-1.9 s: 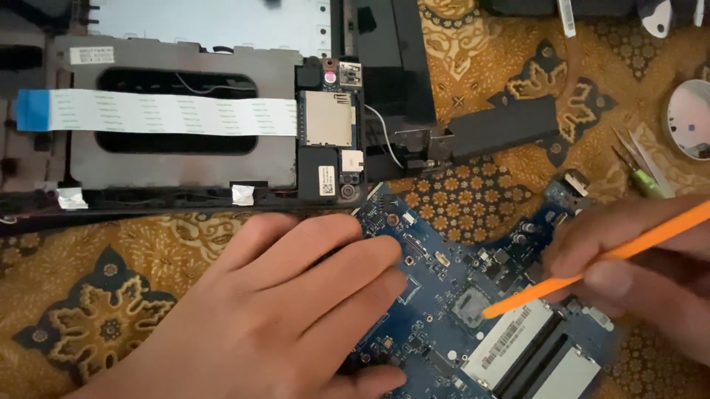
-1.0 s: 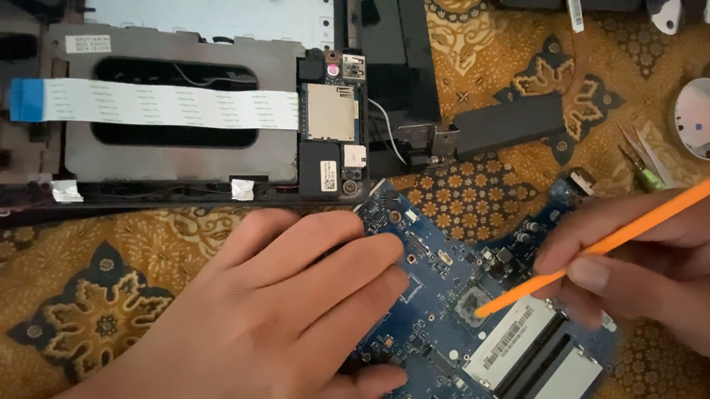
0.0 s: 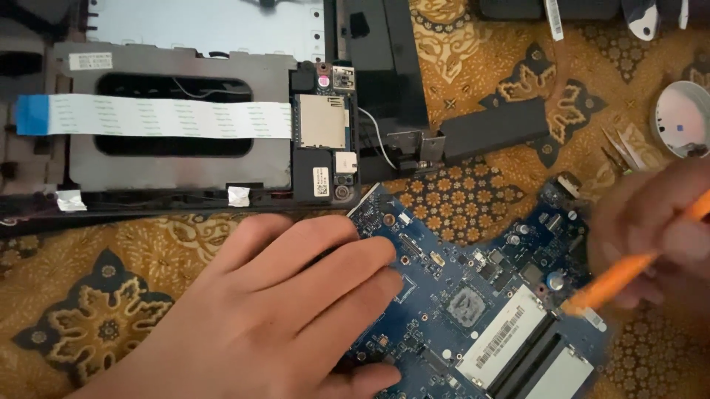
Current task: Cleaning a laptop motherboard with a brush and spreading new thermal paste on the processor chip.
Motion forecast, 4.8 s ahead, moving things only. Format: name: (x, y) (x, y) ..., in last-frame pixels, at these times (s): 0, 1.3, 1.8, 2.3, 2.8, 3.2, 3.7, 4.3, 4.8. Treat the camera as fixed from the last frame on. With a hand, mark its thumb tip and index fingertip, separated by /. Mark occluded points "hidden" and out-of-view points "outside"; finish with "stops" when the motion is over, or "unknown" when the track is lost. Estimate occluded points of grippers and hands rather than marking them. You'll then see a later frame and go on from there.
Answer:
orange plastic spudger: (655, 253) outside (617, 228) (602, 248) (599, 252) (598, 255) (598, 260) (602, 253) (605, 246)
left hand: (396, 387)/(403, 283) (446, 390)/(488, 309) (435, 378)/(455, 285) (432, 373)/(446, 281) (431, 373)/(450, 280) (430, 371)/(452, 283) (444, 353)/(463, 295) (447, 359)/(467, 298) (467, 368)/(470, 301)
right hand: (663, 229)/(626, 244) (692, 157)/(653, 172) (539, 249)/(524, 258) (534, 266)/(521, 250) (534, 268)/(521, 260) (533, 270)/(519, 263) (529, 278)/(513, 268) (534, 267)/(519, 265) (532, 263)/(517, 264)

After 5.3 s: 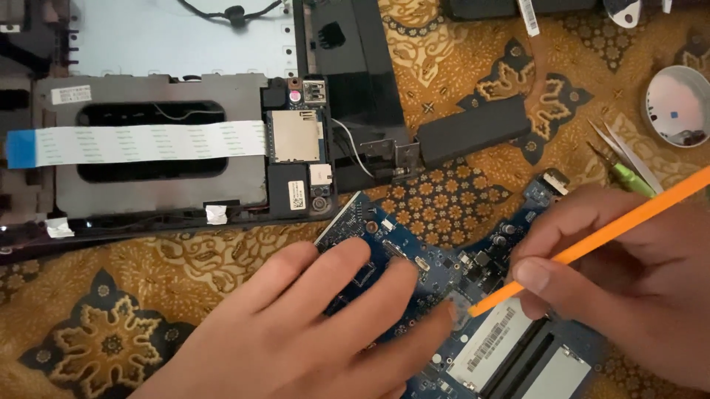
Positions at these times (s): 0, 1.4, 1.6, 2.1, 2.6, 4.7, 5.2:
orange plastic spudger: (597, 239) (585, 246) (581, 249) (581, 244) (588, 235) hidden (523, 392)
left hand: (445, 385)/(445, 318) (419, 375)/(428, 293) (422, 370)/(426, 295) (411, 382)/(427, 295) (411, 382)/(428, 294) (422, 364)/(420, 297) (423, 358)/(420, 296)
right hand: (525, 263)/(508, 259) (518, 264)/(506, 263) (515, 273)/(497, 264) (519, 265)/(506, 260) (525, 267)/(511, 260) unknown

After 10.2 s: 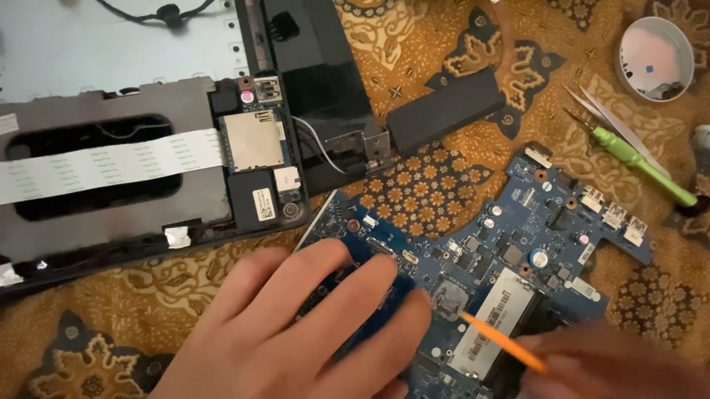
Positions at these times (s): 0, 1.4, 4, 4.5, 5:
orange plastic spudger: (538, 365) (525, 362) (515, 369) (514, 369) hidden
left hand: (422, 376)/(426, 310) (416, 362)/(413, 308) (419, 360)/(409, 306) (415, 351)/(406, 309) (411, 358)/(407, 312)
right hand: (542, 338)/(562, 385) (561, 360)/(509, 324) (523, 331)/(494, 351) (520, 330)/(502, 354) unknown

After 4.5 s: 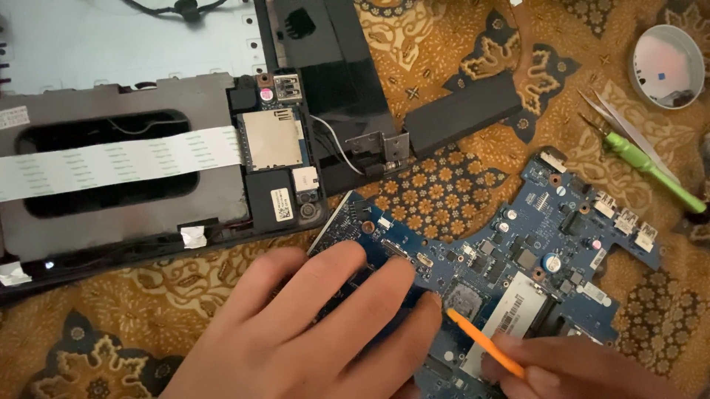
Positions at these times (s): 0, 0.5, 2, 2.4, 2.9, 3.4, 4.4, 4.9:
orange plastic spudger: (520, 371) hidden (580, 242) (576, 228) (575, 224) (575, 225) (589, 230) (562, 204)
left hand: (438, 355)/(427, 312) (434, 361)/(428, 315) (432, 368)/(425, 324) (430, 373)/(431, 326) (432, 381)/(430, 326) (431, 384)/(434, 328) (430, 385)/(432, 328) (429, 381)/(429, 326)

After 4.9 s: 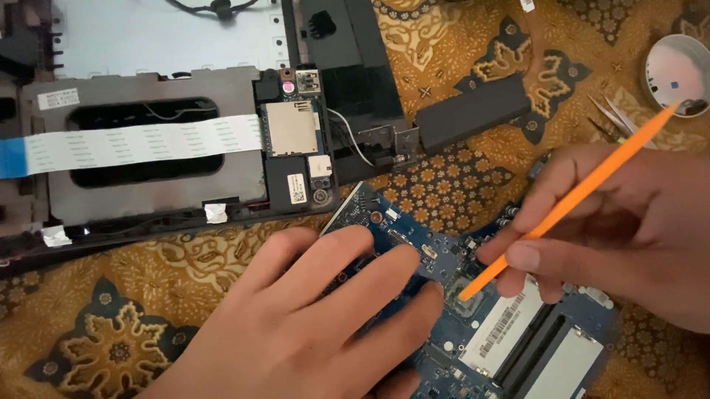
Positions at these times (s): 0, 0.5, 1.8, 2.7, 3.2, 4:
orange plastic spudger: (569, 201) (541, 198) (551, 198) (559, 205) (568, 205) (603, 229)
left hand: (429, 353)/(432, 303) (434, 356)/(443, 311) (432, 365)/(447, 310) (429, 331)/(426, 305) (436, 342)/(437, 301) (431, 369)/(433, 292)
right hand: (526, 257)/(509, 228) (517, 247)/(505, 217) (523, 249)/(505, 212) (513, 244)/(522, 218) (524, 245)/(535, 225) (573, 271)/(568, 230)

